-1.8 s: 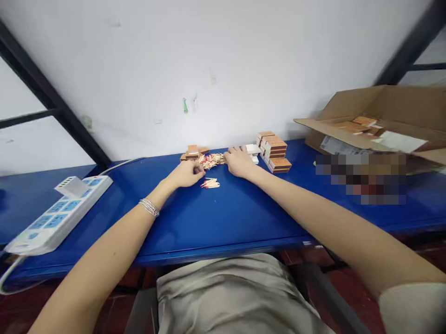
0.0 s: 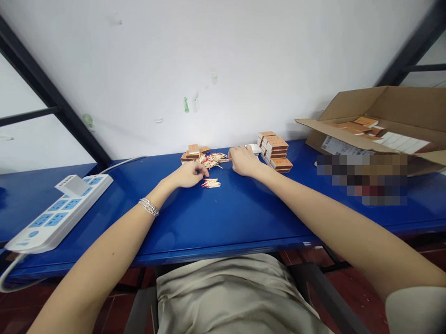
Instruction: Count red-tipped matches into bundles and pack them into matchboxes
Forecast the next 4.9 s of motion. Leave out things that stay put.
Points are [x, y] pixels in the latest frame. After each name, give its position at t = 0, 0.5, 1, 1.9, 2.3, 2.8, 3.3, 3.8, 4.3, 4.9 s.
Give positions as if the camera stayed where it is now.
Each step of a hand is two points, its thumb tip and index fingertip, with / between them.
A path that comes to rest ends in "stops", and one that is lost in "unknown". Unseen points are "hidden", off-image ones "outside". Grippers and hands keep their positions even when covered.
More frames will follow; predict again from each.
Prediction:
left hand: [199, 178]/[208, 177] [198, 177]/[206, 176] [199, 176]/[206, 176] [197, 174]/[202, 173] [205, 176]/[208, 178] [199, 171]/[200, 170] [203, 167]/[204, 168] [214, 161]/[212, 164] [205, 169]/[210, 168] [204, 169]/[208, 170]
right hand: [235, 161]/[230, 158] [220, 172]/[216, 175] [223, 167]/[220, 168] [226, 170]/[224, 174] [218, 163]/[216, 162] [216, 167]/[213, 169] [220, 166]/[217, 167] [214, 159]/[212, 161] [214, 176]/[210, 175] [221, 167]/[220, 170]

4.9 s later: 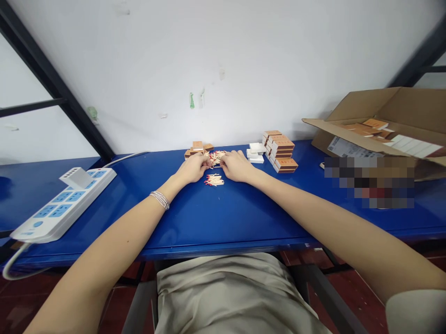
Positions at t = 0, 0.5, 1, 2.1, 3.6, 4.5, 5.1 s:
left hand: [207, 166]/[210, 168] [205, 165]/[209, 166] [209, 161]/[213, 161] [207, 163]/[210, 162] [208, 163]/[212, 160] [209, 165]/[209, 165] [203, 168]/[198, 169]

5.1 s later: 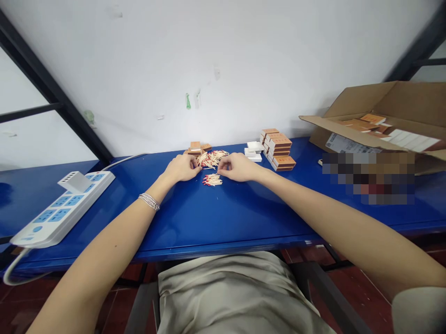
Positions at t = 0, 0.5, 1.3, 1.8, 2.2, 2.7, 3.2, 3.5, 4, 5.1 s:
left hand: [202, 169]/[196, 170] [197, 167]/[196, 169] [204, 173]/[206, 172] [208, 172]/[207, 173] [210, 170]/[209, 175] [209, 173]/[213, 172] [210, 174]/[211, 175] [208, 174]/[209, 177] stops

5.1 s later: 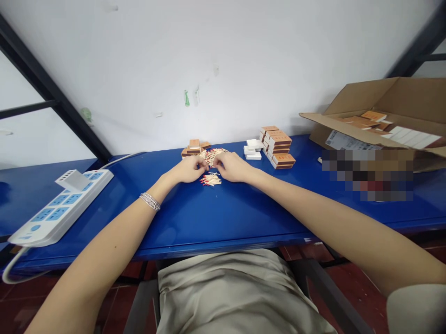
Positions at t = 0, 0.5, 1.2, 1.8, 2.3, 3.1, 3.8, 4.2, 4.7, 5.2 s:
bundle of red-tipped matches: [211, 180] [211, 180] [212, 180] [211, 180] [207, 179] [207, 177] [208, 175] [211, 175] [218, 184] [223, 185]
white matchbox tray: [254, 143] [254, 143] [251, 146] [248, 141] [224, 169] [222, 184] [220, 188] stops
left hand: [204, 170]/[207, 172] [214, 190]/[212, 177] [213, 186]/[211, 178] [213, 185]/[210, 180] [209, 185]/[206, 180] [206, 182]/[202, 179] [210, 177]/[204, 177] [214, 181]/[207, 180] [217, 189]/[216, 188] [225, 187]/[221, 185]
right hand: [218, 165]/[214, 168] [224, 166]/[214, 169] [252, 151]/[248, 146] [246, 145]/[247, 145] [232, 174]/[230, 173] [226, 181]/[219, 174] [214, 175]/[215, 169] [216, 166]/[217, 165] stops

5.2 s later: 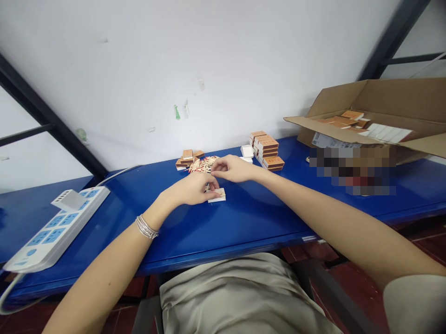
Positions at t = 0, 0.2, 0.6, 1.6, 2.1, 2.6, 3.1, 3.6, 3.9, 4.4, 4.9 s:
bundle of red-tipped matches: [217, 193] [215, 194] [215, 195] [214, 196] [213, 198] [212, 198] [211, 196] [211, 196] [210, 196] [212, 197] [210, 201]
left hand: [219, 195]/[216, 192] [210, 193]/[207, 190] [211, 198]/[208, 198] [198, 196]/[208, 189] [196, 192]/[200, 183] [198, 191]/[200, 184] [192, 184]/[198, 181] [195, 184]/[199, 182] [194, 185]/[198, 182] [196, 186]/[198, 180] [206, 194]/[199, 187]
right hand: [212, 174]/[211, 175] [218, 189]/[218, 185] [220, 198]/[222, 196] [213, 199]/[213, 199] [213, 199]/[212, 199] [210, 201]/[211, 199] [211, 200]/[212, 200] [214, 193]/[213, 194] [213, 197]/[209, 197] [209, 195]/[208, 196] [210, 203]/[212, 190]

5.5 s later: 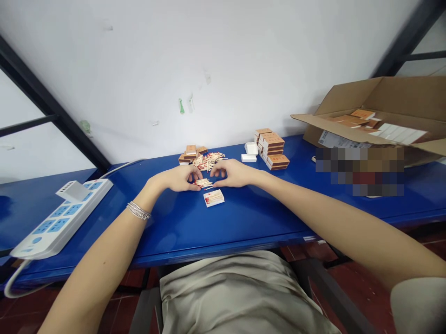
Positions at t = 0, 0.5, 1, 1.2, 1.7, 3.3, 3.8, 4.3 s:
left hand: [202, 190]/[201, 182] [205, 187]/[201, 183] [208, 186]/[202, 186] [208, 184]/[201, 186] [207, 182]/[200, 187] unknown
right hand: [214, 185]/[212, 179] [211, 188]/[210, 184] [208, 185]/[209, 184] [209, 184]/[209, 184] [210, 181]/[210, 181] [211, 181]/[211, 181] [211, 179]/[210, 180] [213, 176]/[212, 178]

